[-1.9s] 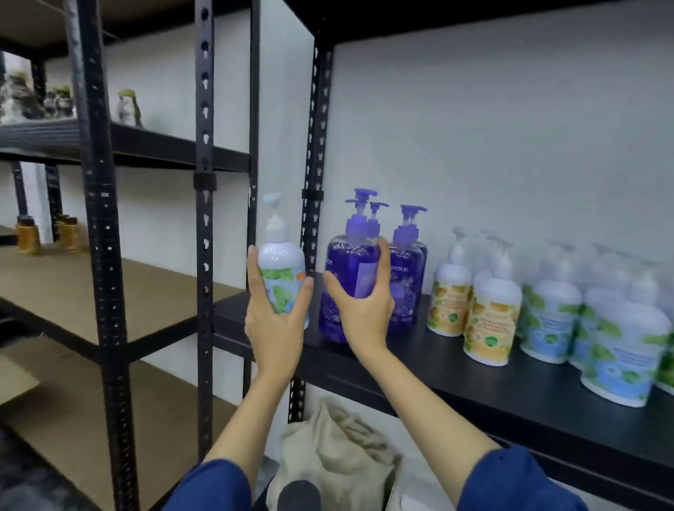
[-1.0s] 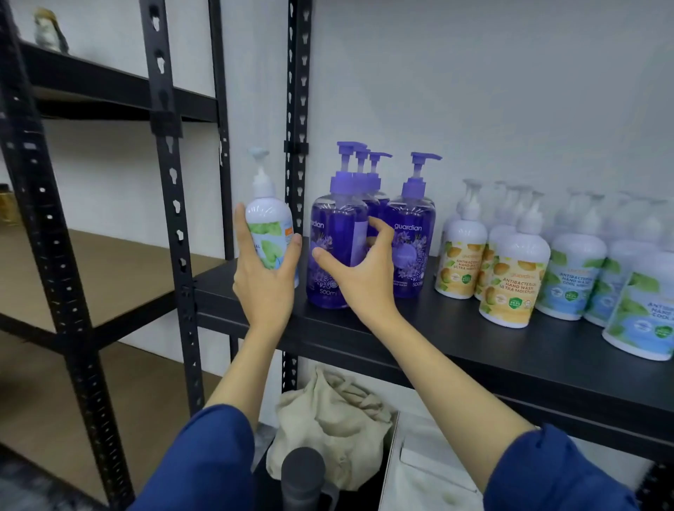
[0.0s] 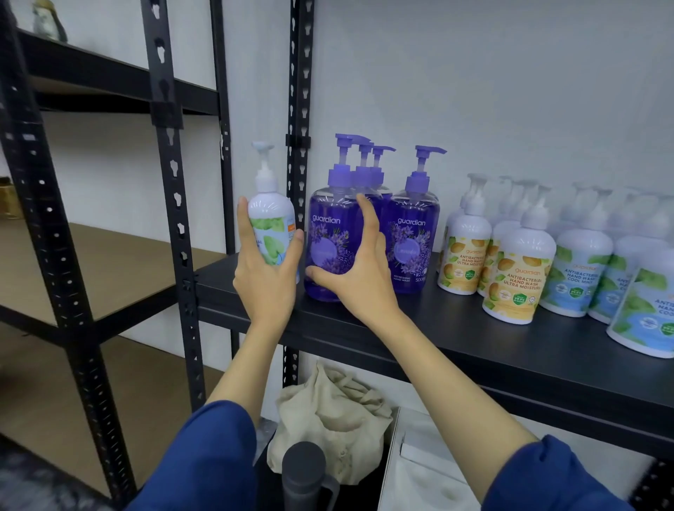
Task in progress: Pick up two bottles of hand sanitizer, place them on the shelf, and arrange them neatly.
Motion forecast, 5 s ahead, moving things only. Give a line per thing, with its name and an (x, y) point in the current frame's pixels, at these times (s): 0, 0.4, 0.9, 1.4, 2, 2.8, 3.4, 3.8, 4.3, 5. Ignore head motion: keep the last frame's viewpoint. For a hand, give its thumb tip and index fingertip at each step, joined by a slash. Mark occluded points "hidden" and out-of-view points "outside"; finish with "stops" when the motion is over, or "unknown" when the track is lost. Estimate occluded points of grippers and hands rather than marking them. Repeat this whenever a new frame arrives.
purple pump bottle: (334, 236) (334, 236) (333, 236) (334, 236) (318, 236) stops
white pump bottle with blue label: (272, 228) (272, 228) (274, 228) (281, 232) (421, 255) (626, 285) (615, 288) (614, 286) (611, 286) (609, 284)
left hand: (295, 229)/(237, 198) (296, 229)/(239, 198) (298, 230)/(240, 199) (304, 237)/(248, 202) (449, 247)/(363, 203) (666, 291)/(587, 264) (621, 320)/(580, 254) (634, 323)/(579, 260) (618, 323)/(569, 259) (621, 321)/(561, 256)
right hand: (307, 265)/(360, 191) (311, 265)/(363, 191) (313, 264)/(364, 191) (317, 270)/(372, 218) (600, 350)/(601, 349) outside outside stops

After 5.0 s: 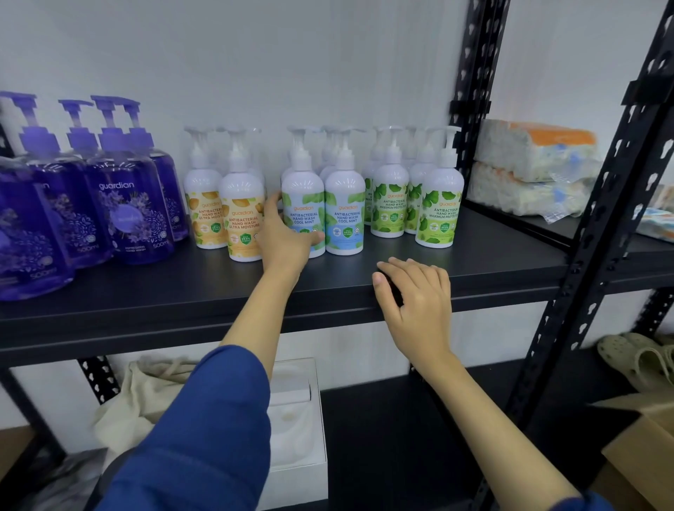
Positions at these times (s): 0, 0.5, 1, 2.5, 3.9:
left hand: (324, 236)/(280, 193) (323, 235)/(279, 191) (310, 248)/(294, 238) outside outside
right hand: (380, 271)/(381, 267) (380, 271)/(381, 266) (379, 270)/(381, 269) outside outside

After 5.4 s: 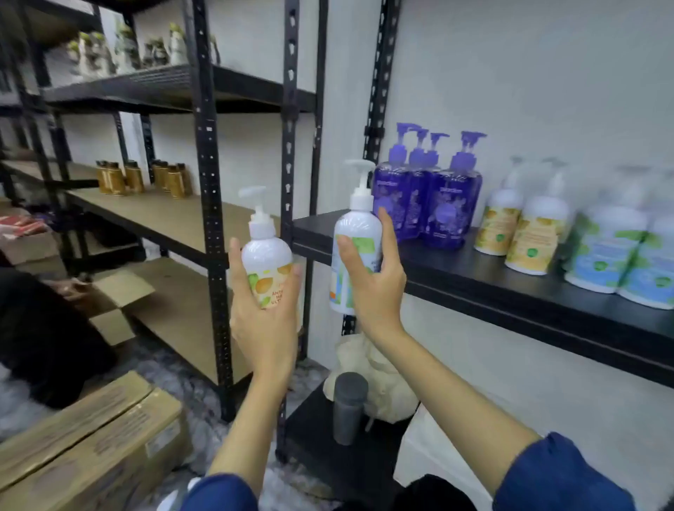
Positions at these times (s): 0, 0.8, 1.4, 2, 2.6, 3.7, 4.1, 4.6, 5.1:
white pump bottle with orange label: (268, 272) (541, 235) (595, 234) (591, 236) (593, 236) (590, 237) (586, 237) (484, 211) (490, 220)
white pump bottle with blue label: (356, 256) outside outside outside outside outside stops
left hand: (296, 268)/(234, 241) (576, 231)/(511, 188) (638, 233)/(576, 188) (632, 233)/(571, 190) (634, 235)/(572, 191) (631, 235)/(570, 192) (629, 233)/(565, 192) (509, 202)/(466, 178) (512, 215)/(480, 191)
right hand: (339, 237)/(376, 208) outside (633, 284)/outside (658, 291)/outside (644, 288)/outside (648, 294)/outside (654, 294)/outside (535, 278)/(534, 285) (533, 285)/(531, 286)

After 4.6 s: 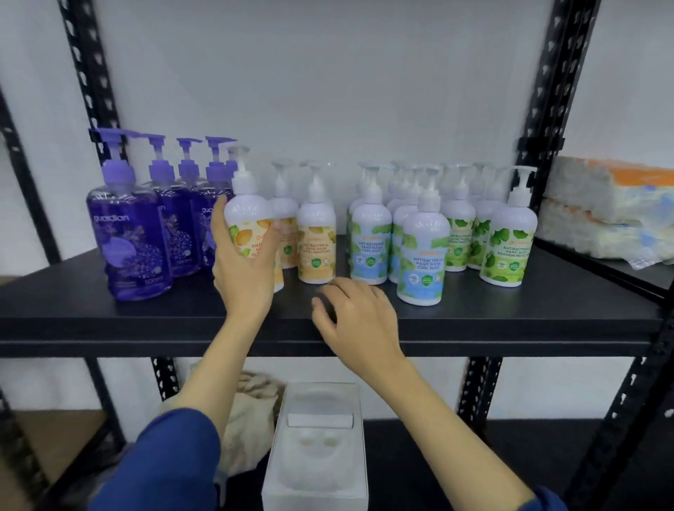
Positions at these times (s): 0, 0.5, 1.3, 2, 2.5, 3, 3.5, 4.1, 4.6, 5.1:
white pump bottle with orange label: (252, 234) (269, 237) (274, 237) stops
left hand: (274, 219)/(222, 196) (289, 227)/(251, 205) (299, 253)/(251, 198) (294, 258)/(261, 201) (294, 259)/(260, 200) (245, 269)/(231, 254) outside outside outside outside
right hand: (321, 295)/(324, 300) (321, 303)/(323, 300) (323, 302)/(323, 299) (323, 302)/(323, 298) (322, 303)/(322, 300) (321, 299)/(327, 309) (64, 465)/(55, 443) outside outside outside

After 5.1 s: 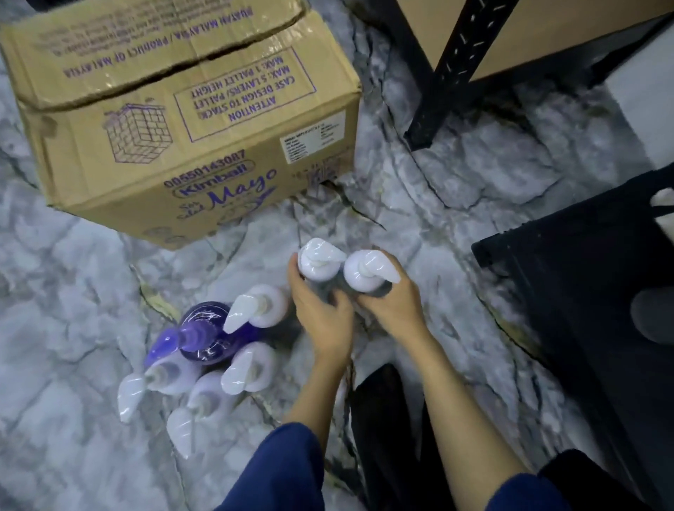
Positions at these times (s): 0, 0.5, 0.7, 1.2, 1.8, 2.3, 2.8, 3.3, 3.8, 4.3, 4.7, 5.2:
white pump bottle with blue label: (319, 263) (320, 262) (333, 241) hidden hidden hidden hidden hidden hidden hidden hidden hidden
white pump bottle with green label: (364, 273) (377, 263) (411, 250) outside hidden hidden hidden hidden hidden hidden hidden hidden
left hand: (334, 291)/(296, 252) (345, 268)/(312, 249) (366, 248)/(322, 225) unknown
right hand: (351, 293)/(363, 255) (353, 285)/(375, 250) (387, 243)/(430, 213) unknown

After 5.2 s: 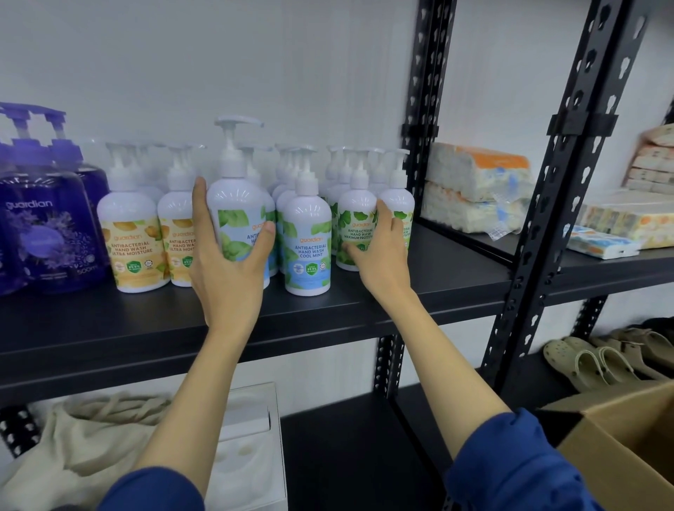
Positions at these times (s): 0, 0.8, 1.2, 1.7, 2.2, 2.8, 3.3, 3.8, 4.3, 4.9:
white pump bottle with blue label: (239, 224) (239, 225) (239, 225) (238, 226) (246, 239) (254, 246) (255, 245) (254, 245) (255, 246) (249, 252)
left hand: (267, 223)/(198, 176) (266, 223)/(198, 179) (266, 226)/(198, 180) (265, 226)/(199, 180) (272, 230)/(209, 187) (290, 271)/(219, 205) (291, 274)/(230, 218) (285, 274)/(227, 213) (284, 273)/(232, 210) (173, 347)/(162, 329)
right hand: (349, 243)/(378, 198) (337, 237)/(371, 192) (339, 236)/(371, 192) (347, 241)/(375, 196) (353, 292)/(353, 287) (354, 291)/(354, 286) (355, 291)/(354, 285) (355, 290)/(354, 284) (354, 291)/(352, 285) (290, 371)/(296, 370)

